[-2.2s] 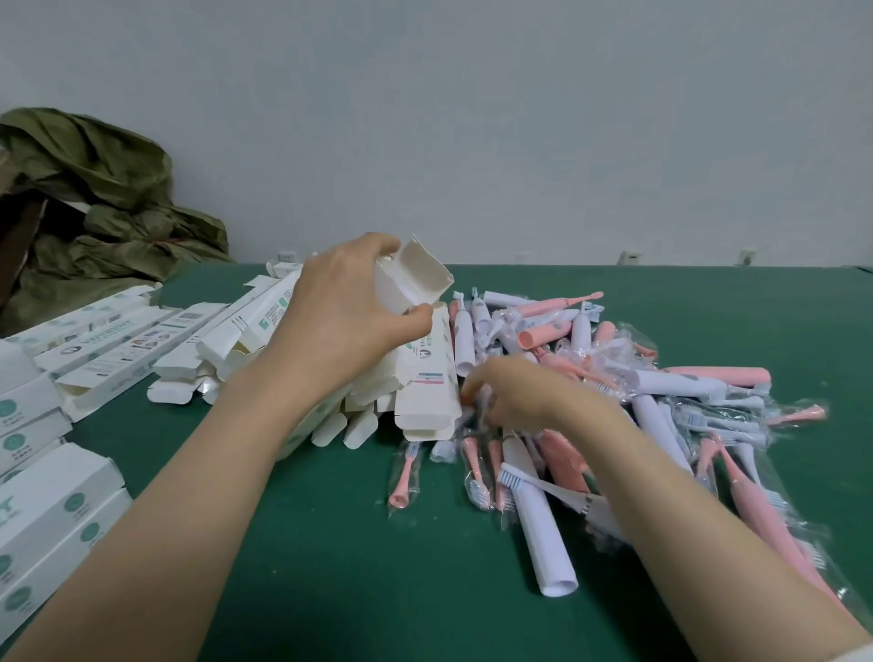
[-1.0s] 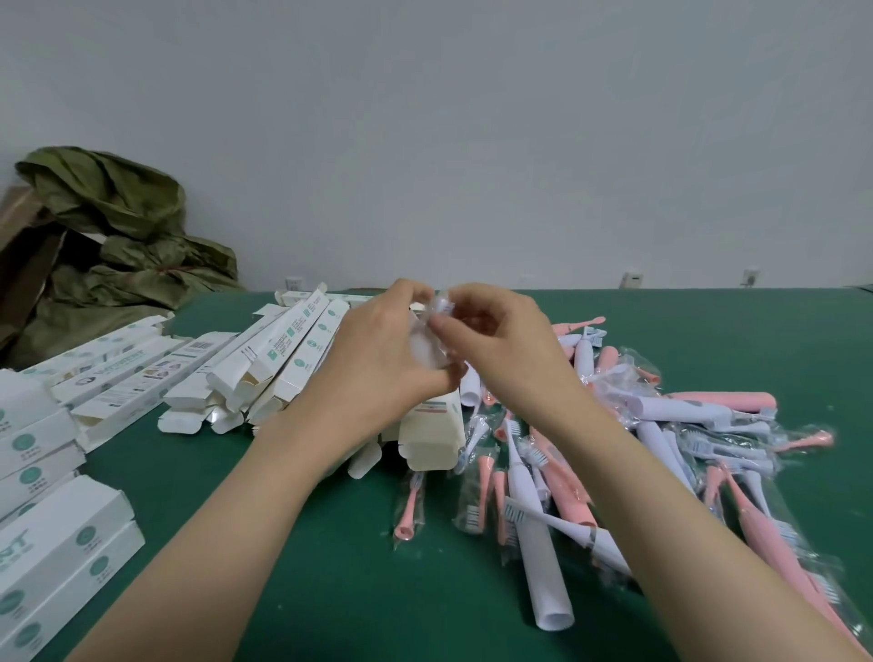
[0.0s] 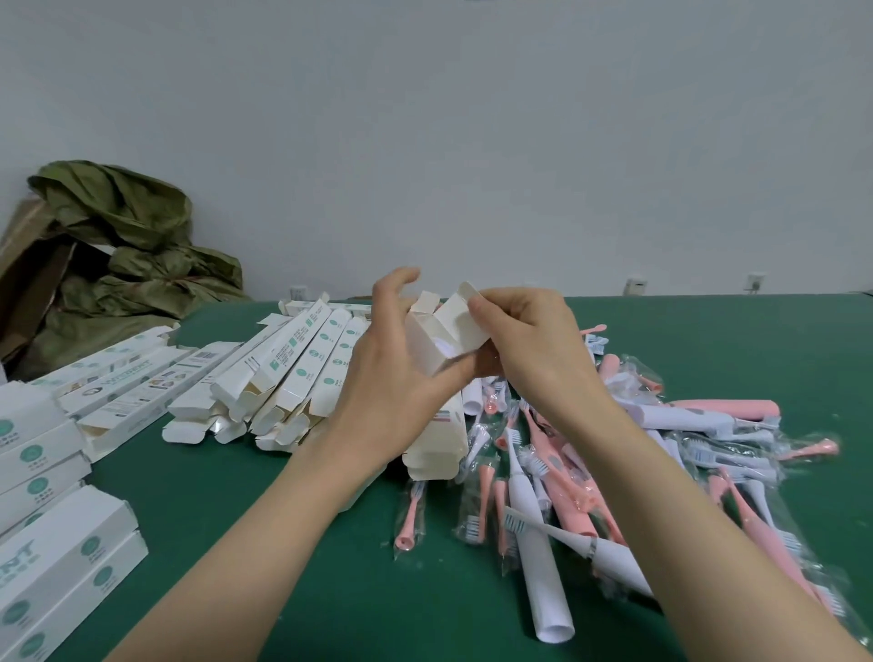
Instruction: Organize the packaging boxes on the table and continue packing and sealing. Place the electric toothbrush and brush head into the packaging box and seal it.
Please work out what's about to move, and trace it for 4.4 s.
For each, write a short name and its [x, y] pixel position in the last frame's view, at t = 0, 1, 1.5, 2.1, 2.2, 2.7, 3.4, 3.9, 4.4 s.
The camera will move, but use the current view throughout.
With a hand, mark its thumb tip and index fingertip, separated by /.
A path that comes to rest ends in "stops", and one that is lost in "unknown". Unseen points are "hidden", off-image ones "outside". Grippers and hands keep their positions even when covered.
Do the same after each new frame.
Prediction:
white Wisdent toothbrush box: [416, 369] [392, 377] [366, 382] outside outside [8, 525] stops
white Wisdent toothbrush box: hidden hidden hidden [369, 362] [369, 362] [369, 362] [467, 334] [387, 227] [424, 319]
left hand: [494, 356]/[433, 272] [467, 365]/[449, 316] [462, 379]/[421, 306] [96, 529]/[52, 524] [94, 529]/[50, 520] [349, 410]/[333, 349] [435, 387]/[382, 297] [435, 254]/[378, 191] [466, 314]/[464, 257]
right hand: [468, 289]/[468, 328] [460, 310]/[439, 287] [486, 287]/[460, 277] [418, 395]/[406, 391] [418, 396]/[406, 393] [449, 387]/[436, 384] [472, 308]/[463, 306] [479, 284]/[443, 347] [475, 272]/[460, 222]

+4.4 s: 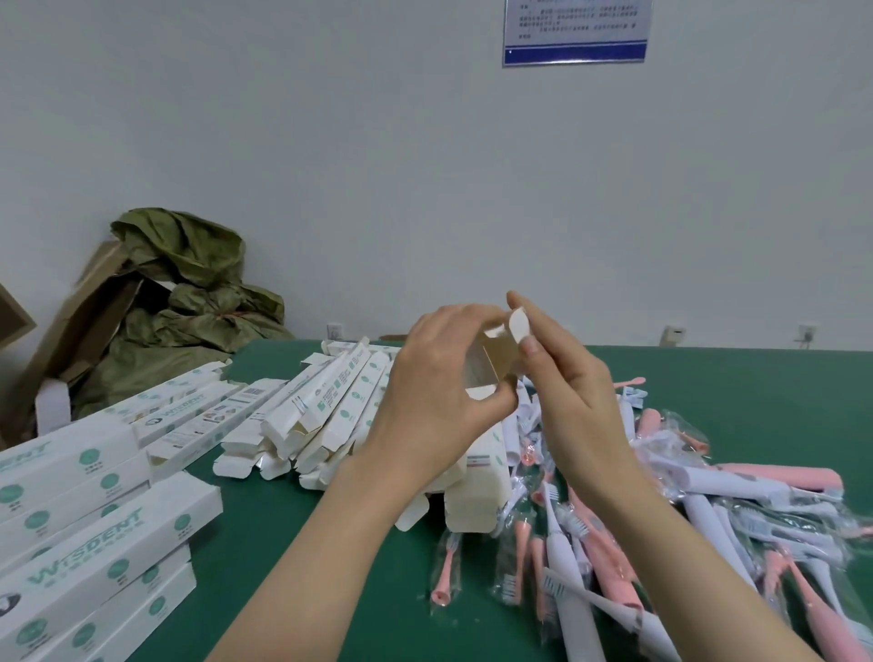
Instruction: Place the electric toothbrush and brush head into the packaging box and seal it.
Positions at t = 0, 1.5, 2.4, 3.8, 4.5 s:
white Wisdent toothbrush box: [471, 375] [452, 377] [456, 343] [459, 380] [395, 418]
left hand: [511, 371]/[510, 318] [522, 383]/[507, 314] [403, 330]/[412, 279] [512, 399]/[511, 344] [470, 398]/[477, 355]
right hand: [521, 334]/[508, 287] [529, 343]/[520, 298] [549, 364]/[532, 380] [537, 324]/[502, 338] [574, 474]/[606, 488]

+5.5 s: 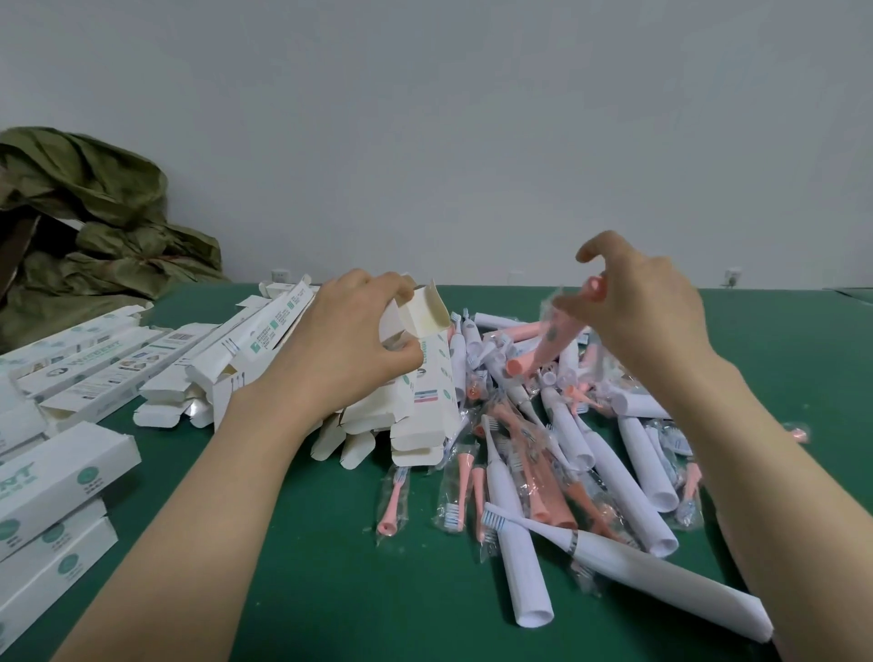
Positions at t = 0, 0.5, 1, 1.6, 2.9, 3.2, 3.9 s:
white Wisdent toothbrush box: [327, 366] [283, 393] [314, 369] [333, 378] [378, 388] [375, 399] [316, 381]
pink electric toothbrush: [559, 334] [486, 359] [516, 250] [383, 298] hidden hidden hidden
wrapped pink brush head: [460, 491] [460, 491] [460, 491] [460, 491] [478, 300] [456, 315] hidden
left hand: [410, 336]/[417, 291] [400, 333]/[391, 297] [416, 341]/[412, 295] [395, 303]/[382, 264] [462, 361]/[451, 288] [464, 358]/[453, 298] [392, 325]/[354, 254]
right hand: [557, 280]/[582, 249] [524, 261]/[519, 295] [614, 179]/[620, 192] [433, 303]/[438, 322] [461, 300]/[463, 289] [435, 313]/[429, 311] [440, 343]/[413, 338]

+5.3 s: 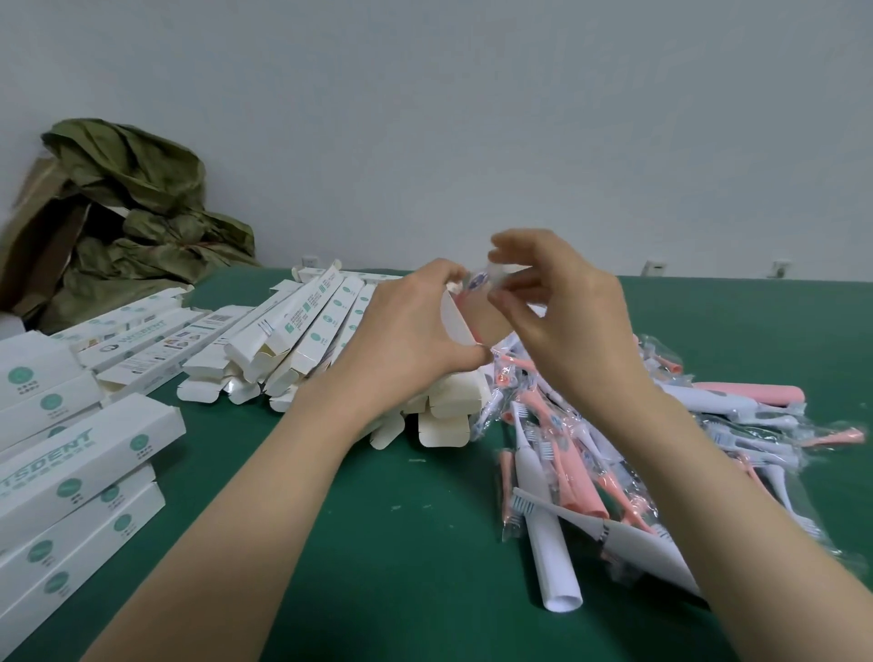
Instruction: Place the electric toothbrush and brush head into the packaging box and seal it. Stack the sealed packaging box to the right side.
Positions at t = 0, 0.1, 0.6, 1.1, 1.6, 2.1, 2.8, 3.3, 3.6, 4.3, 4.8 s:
white Wisdent toothbrush box: [416, 348] [416, 346] [439, 350] [444, 353] [446, 336] [453, 355] [462, 345] [455, 348] [476, 347] outside outside
left hand: [493, 352]/[474, 272] [495, 352]/[482, 272] [510, 355]/[502, 270] [526, 319]/[501, 260] [498, 285]/[489, 287] [524, 342]/[476, 306] [537, 339]/[495, 300] [519, 338]/[492, 300] [533, 375]/[493, 307] [110, 458]/[61, 389] [46, 449]/[52, 413]
right hand: [496, 287]/[487, 246] [495, 279]/[496, 263] [483, 316]/[460, 323] [493, 270]/[483, 260] [504, 259]/[477, 260] [521, 281]/[490, 257] [530, 278]/[503, 285] [503, 286]/[492, 262] [568, 261]/[540, 248] [458, 375]/[448, 381] [460, 386]/[448, 397]

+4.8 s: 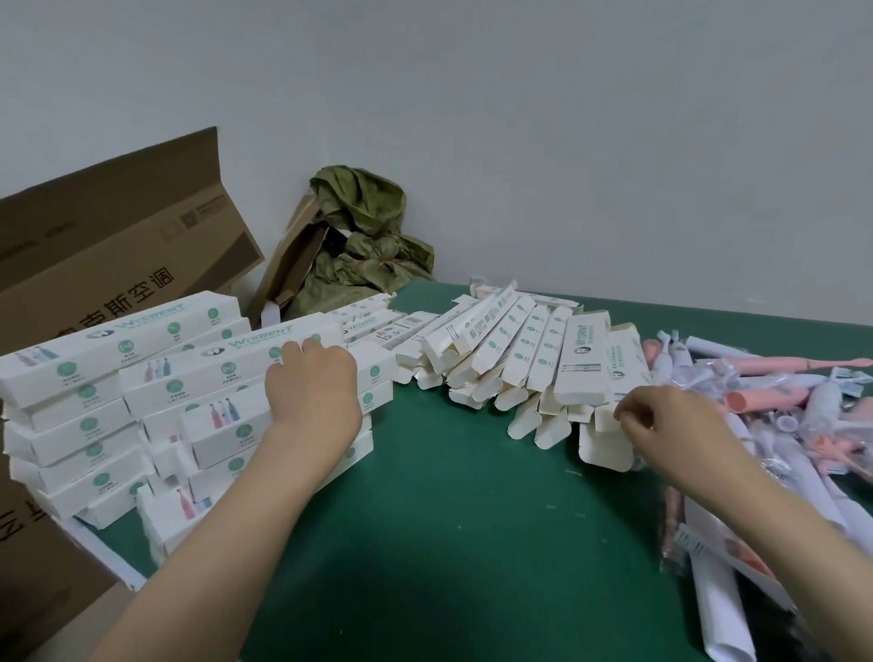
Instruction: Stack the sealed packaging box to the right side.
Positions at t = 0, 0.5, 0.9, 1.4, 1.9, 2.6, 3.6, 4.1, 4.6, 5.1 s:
white Wisdent toothbrush box: [286, 396] [389, 360] stops
white Wisdent toothbrush box: [584, 359] [584, 359] [599, 356] [734, 294] [641, 205] [678, 245] [652, 242] [684, 234] [670, 280] [652, 322]
left hand: [327, 387]/[331, 365] [578, 339]/[545, 332] [623, 374]/[586, 382] [653, 370]/[670, 285] [613, 222]/[578, 184] [694, 277]/[684, 221] [671, 279]/[678, 227] [623, 246]/[621, 202] [695, 330]/[705, 243] [719, 330]/[725, 305]
right hand: [629, 411]/[614, 420] [668, 396]/[658, 401] [667, 406]/[664, 422] [717, 314]/[692, 321] [680, 239]/[632, 285] [733, 231]/[719, 193] [670, 258]/[696, 209] [751, 308]/[711, 325] [749, 255]/[706, 285] [754, 288]/[735, 316]

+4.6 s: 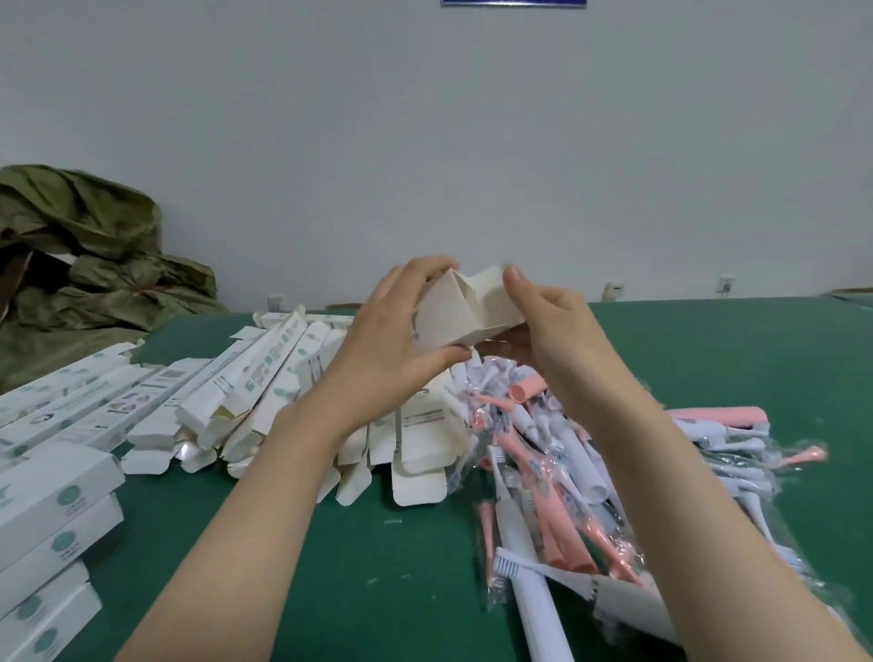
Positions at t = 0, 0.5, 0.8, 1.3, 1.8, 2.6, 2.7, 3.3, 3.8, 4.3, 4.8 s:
white Wisdent toothbrush box: [430, 325] [423, 356] [390, 386] [414, 375] [391, 362] [358, 368] [342, 370] [360, 367] [395, 396] [386, 402] [411, 431]
pink electric toothbrush: [552, 508] [552, 508] [552, 508] [552, 508] [552, 508] [528, 439] [532, 389] [600, 249] [472, 356] hidden hidden
wrapped pink brush head: hidden hidden hidden hidden hidden hidden hidden [541, 480] [541, 480] [544, 423] [549, 323]
left hand: [472, 349]/[464, 263] [491, 347]/[492, 320] [480, 337]/[455, 340] [510, 335]/[490, 346] [473, 344]/[472, 291] [449, 351]/[448, 298] [436, 349]/[436, 295] [458, 347]/[453, 299] [480, 345]/[468, 305] [464, 351]/[446, 304] [493, 385]/[484, 333]
right hand: [501, 271]/[473, 304] [510, 300]/[501, 326] [480, 324]/[470, 352] [507, 316]/[497, 327] [517, 324]/[493, 339] [520, 446]/[511, 422] [529, 379]/[525, 369] [615, 235]/[714, 178] [479, 308]/[478, 302] [522, 459]/[525, 456] [539, 308]/[536, 306]

